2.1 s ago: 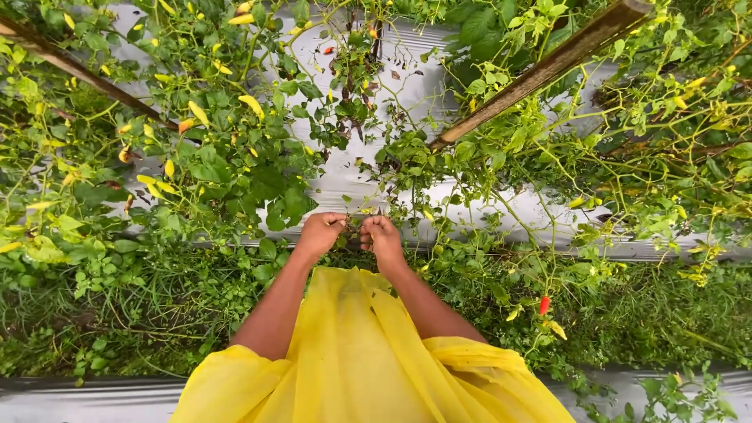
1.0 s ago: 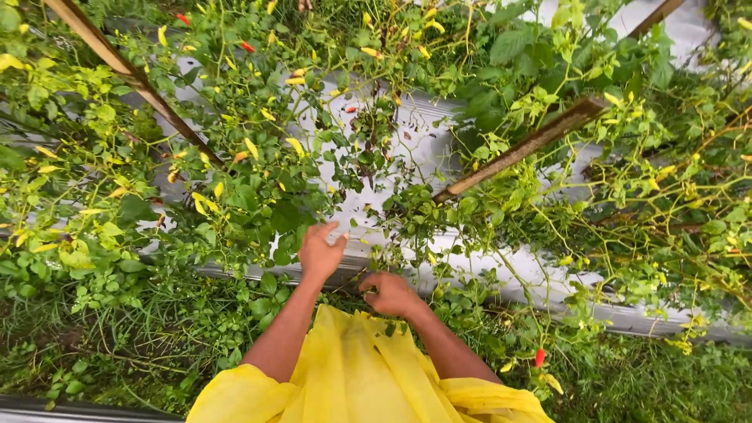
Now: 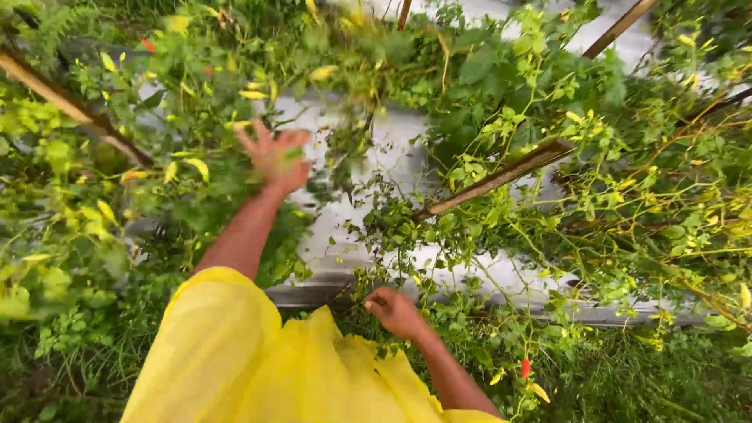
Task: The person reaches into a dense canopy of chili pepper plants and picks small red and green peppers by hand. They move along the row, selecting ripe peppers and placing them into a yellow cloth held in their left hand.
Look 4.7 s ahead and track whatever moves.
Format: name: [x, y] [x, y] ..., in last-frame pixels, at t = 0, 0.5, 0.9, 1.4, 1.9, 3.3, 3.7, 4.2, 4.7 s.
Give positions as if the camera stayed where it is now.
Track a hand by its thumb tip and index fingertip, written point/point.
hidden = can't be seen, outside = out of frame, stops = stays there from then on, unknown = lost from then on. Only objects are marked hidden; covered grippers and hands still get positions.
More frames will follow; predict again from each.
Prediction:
chili pepper plant: [217, 159] [241, 183] [219, 196] [231, 213] [231, 229] [238, 220] [237, 216] [230, 222] [228, 222]
left hand: [313, 157]/[302, 132] [298, 180]/[295, 166] [288, 195]/[286, 185] [288, 225]/[285, 214] [294, 253]/[282, 239] [321, 249]/[303, 245] [318, 242]/[303, 239] [320, 245]/[303, 245] [315, 247]/[300, 247]
right hand: [368, 305]/[367, 308] [364, 313]/[361, 313] [365, 322]/[364, 321] [368, 340]/[367, 338] [367, 352]/[363, 353] [346, 301]/[340, 295] [349, 305]/[347, 297] [350, 306]/[348, 301] [321, 291]/[327, 283]

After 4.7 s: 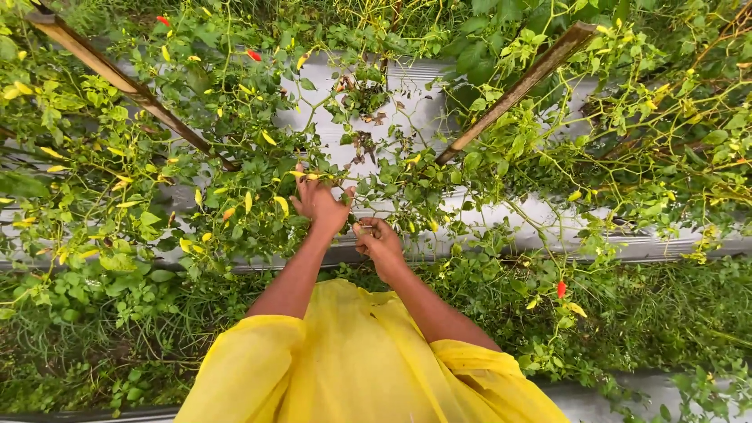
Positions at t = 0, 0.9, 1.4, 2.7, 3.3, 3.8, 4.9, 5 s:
left hand: [347, 192]/[333, 194] [349, 183]/[331, 187] [349, 179]/[331, 185] [346, 174]/[331, 178] [343, 183]/[331, 184] [335, 199]/[325, 195] [332, 214]/[325, 209] [337, 218]/[328, 213]
right hand: [358, 227]/[362, 222] [374, 232]/[363, 227] [347, 224]/[351, 218] [338, 223]/[344, 217] [356, 235]/[350, 225] [400, 261]/[394, 257] [390, 251]/[392, 254] [393, 248]/[394, 253]

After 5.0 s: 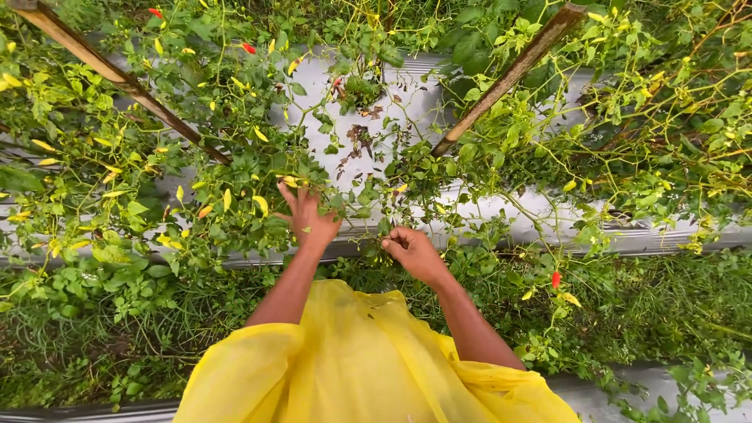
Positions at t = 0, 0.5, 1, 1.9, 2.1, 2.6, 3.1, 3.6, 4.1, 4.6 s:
left hand: [334, 214]/[325, 208] [360, 211]/[333, 190] [361, 194]/[359, 200] [362, 197]/[355, 210] [363, 198]/[358, 213] [358, 194]/[348, 216] [355, 211]/[350, 222] [351, 213]/[345, 227] [347, 213]/[336, 230] [344, 206]/[333, 227]
right hand: [389, 243]/[390, 248] [383, 239]/[384, 246] [393, 238]/[392, 240] [383, 228]/[381, 225] [386, 231]/[384, 233] [382, 221]/[385, 212] [377, 219]/[376, 217] [398, 220]/[397, 197] [381, 220]/[378, 220] [407, 223]/[395, 224]

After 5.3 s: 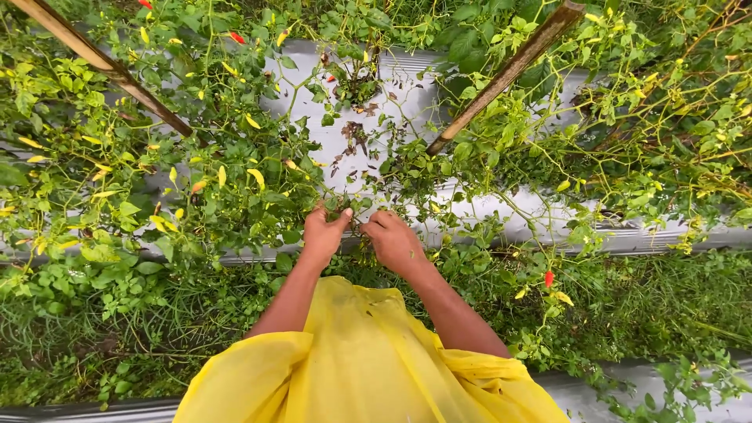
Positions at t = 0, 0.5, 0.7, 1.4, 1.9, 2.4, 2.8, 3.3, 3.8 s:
chili pepper plant: [244, 159] [245, 158] [250, 164] [259, 175] [252, 175] [251, 188] stops
left hand: [347, 207]/[345, 219] [343, 208]/[337, 225] [348, 225]/[336, 216] [338, 240]/[330, 229] [320, 251]/[315, 242] [312, 266]/[309, 255] [311, 269]/[308, 256] [310, 269]/[308, 260] [309, 268]/[307, 266]
right hand: [369, 231]/[365, 232] [378, 242]/[377, 241] [357, 244]/[361, 230] [313, 215]/[310, 210] [348, 208]/[342, 197] [307, 198]/[307, 198] [312, 195]/[305, 198] [345, 184]/[342, 184] [336, 134]/[339, 141]

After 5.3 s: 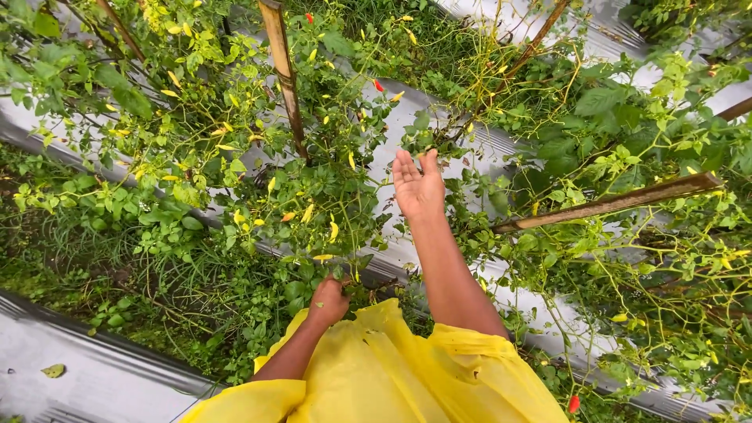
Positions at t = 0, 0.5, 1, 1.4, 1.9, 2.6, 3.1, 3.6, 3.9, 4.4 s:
chili pepper plant: [324, 201] [323, 203] [327, 196] [328, 189] [329, 184] [331, 183] [340, 182] [340, 181] [340, 172] [335, 166]
left hand: [347, 292]/[344, 279] [348, 292]/[345, 281] [357, 287]/[354, 281] [364, 278]/[363, 272] [369, 274]/[361, 261] [374, 272]/[365, 264] [395, 263]/[389, 265] [398, 264]/[396, 250] [374, 264]/[377, 257] [317, 237]/[287, 206]
right hand: [434, 151]/[419, 156] [431, 160]/[424, 160] [426, 201]/[432, 199] [388, 279]/[387, 262] [411, 276]/[410, 256] [421, 270]/[419, 253] [360, 246]/[364, 227] [384, 241]/[375, 234] [410, 230]/[402, 209] [394, 202]/[398, 183]

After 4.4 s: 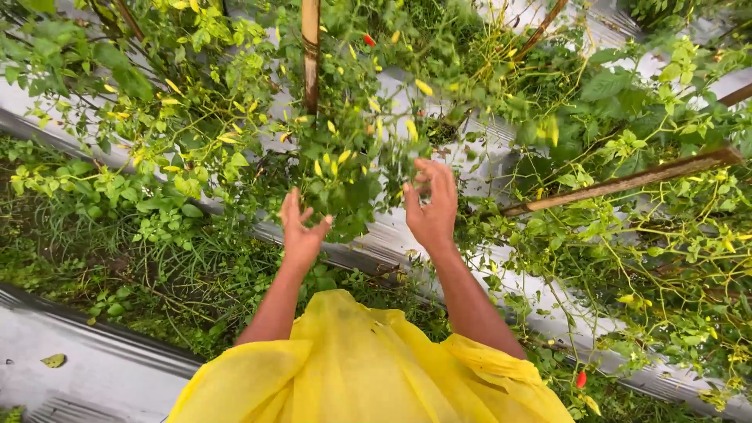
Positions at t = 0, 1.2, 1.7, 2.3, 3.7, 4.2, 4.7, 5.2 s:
chili pepper plant: [350, 147] [350, 143] [348, 158] [343, 147] [337, 154] [335, 151] [325, 138] [311, 132]
left hand: [329, 220]/[298, 189] [360, 190]/[359, 186] [360, 213]/[365, 212] [349, 209]/[344, 212] [334, 211]/[329, 212] [330, 215]/[324, 217] [320, 205]/[316, 204] [289, 197]/[289, 194]
right hand: [409, 184]/[414, 164] [388, 197]/[390, 196] [380, 238]/[381, 231] [405, 196]/[411, 196] [387, 250]/[385, 237] [348, 171]/[346, 156] [354, 180]/[358, 174] [350, 196]/[366, 194]

